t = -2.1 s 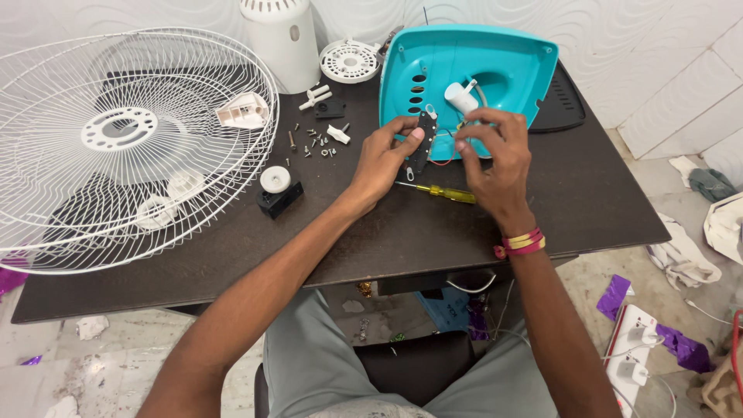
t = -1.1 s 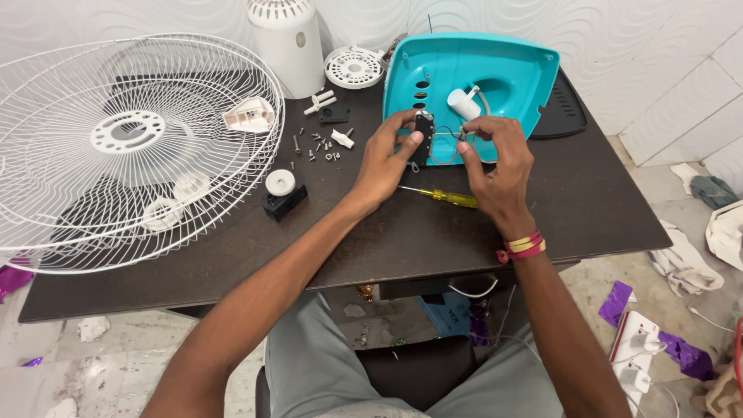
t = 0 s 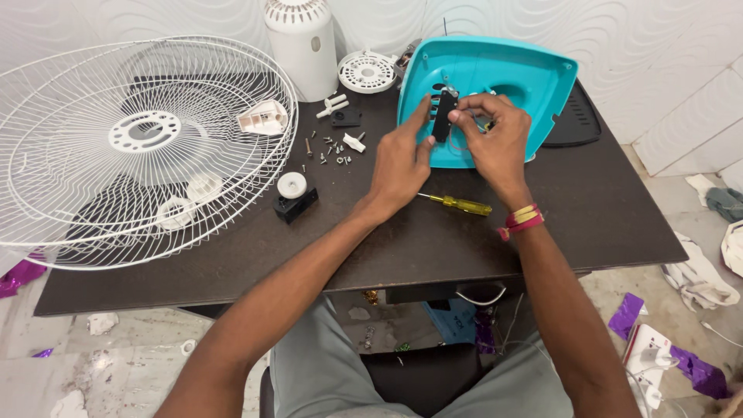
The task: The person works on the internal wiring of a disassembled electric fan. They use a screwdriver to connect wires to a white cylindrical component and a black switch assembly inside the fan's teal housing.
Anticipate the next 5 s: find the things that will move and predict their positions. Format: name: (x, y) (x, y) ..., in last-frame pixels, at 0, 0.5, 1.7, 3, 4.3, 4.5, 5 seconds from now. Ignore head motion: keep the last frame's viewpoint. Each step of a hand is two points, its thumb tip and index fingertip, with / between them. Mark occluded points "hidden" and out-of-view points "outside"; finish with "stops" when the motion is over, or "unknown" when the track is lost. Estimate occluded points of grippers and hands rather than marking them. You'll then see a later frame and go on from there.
left hand: (429, 138)/(427, 92) (432, 130)/(402, 92) (435, 134)/(419, 110) (434, 137)/(417, 115) (439, 136)/(416, 113) (440, 137)/(418, 112) (424, 153)/(409, 121)
right hand: (453, 113)/(460, 105) (444, 111)/(452, 102) (447, 111)/(461, 101) (446, 113)/(455, 96) (445, 117)/(455, 99) (452, 116)/(465, 96) (368, 149)/(363, 139)

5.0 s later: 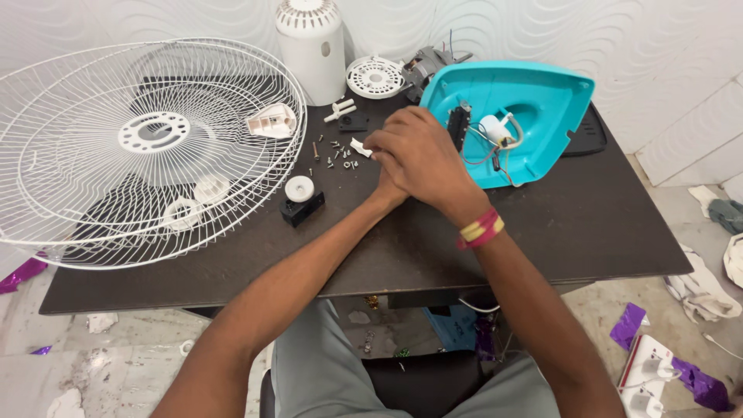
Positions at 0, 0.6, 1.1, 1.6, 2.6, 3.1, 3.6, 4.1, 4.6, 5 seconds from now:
small metal screw: hidden hidden hidden (432, 112) (458, 110) (459, 110) (455, 112) hidden hidden hidden
left hand: (432, 162)/(418, 130) (449, 154)/(431, 125) (451, 156)/(428, 133) (448, 155)/(432, 128) stops
right hand: (378, 159)/(373, 149) (360, 156)/(358, 146) (349, 153)/(352, 147) (433, 108)/(441, 105) (463, 115)/(468, 108) (459, 115)/(467, 111) (457, 111)/(468, 113) stops

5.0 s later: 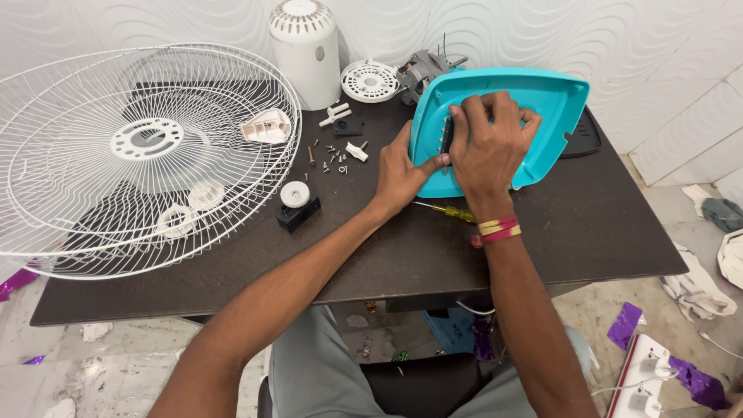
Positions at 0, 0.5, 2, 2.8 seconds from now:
right hand: (452, 108)/(463, 110) (450, 107)/(470, 121) (458, 110)/(468, 116) (471, 227)/(473, 210)

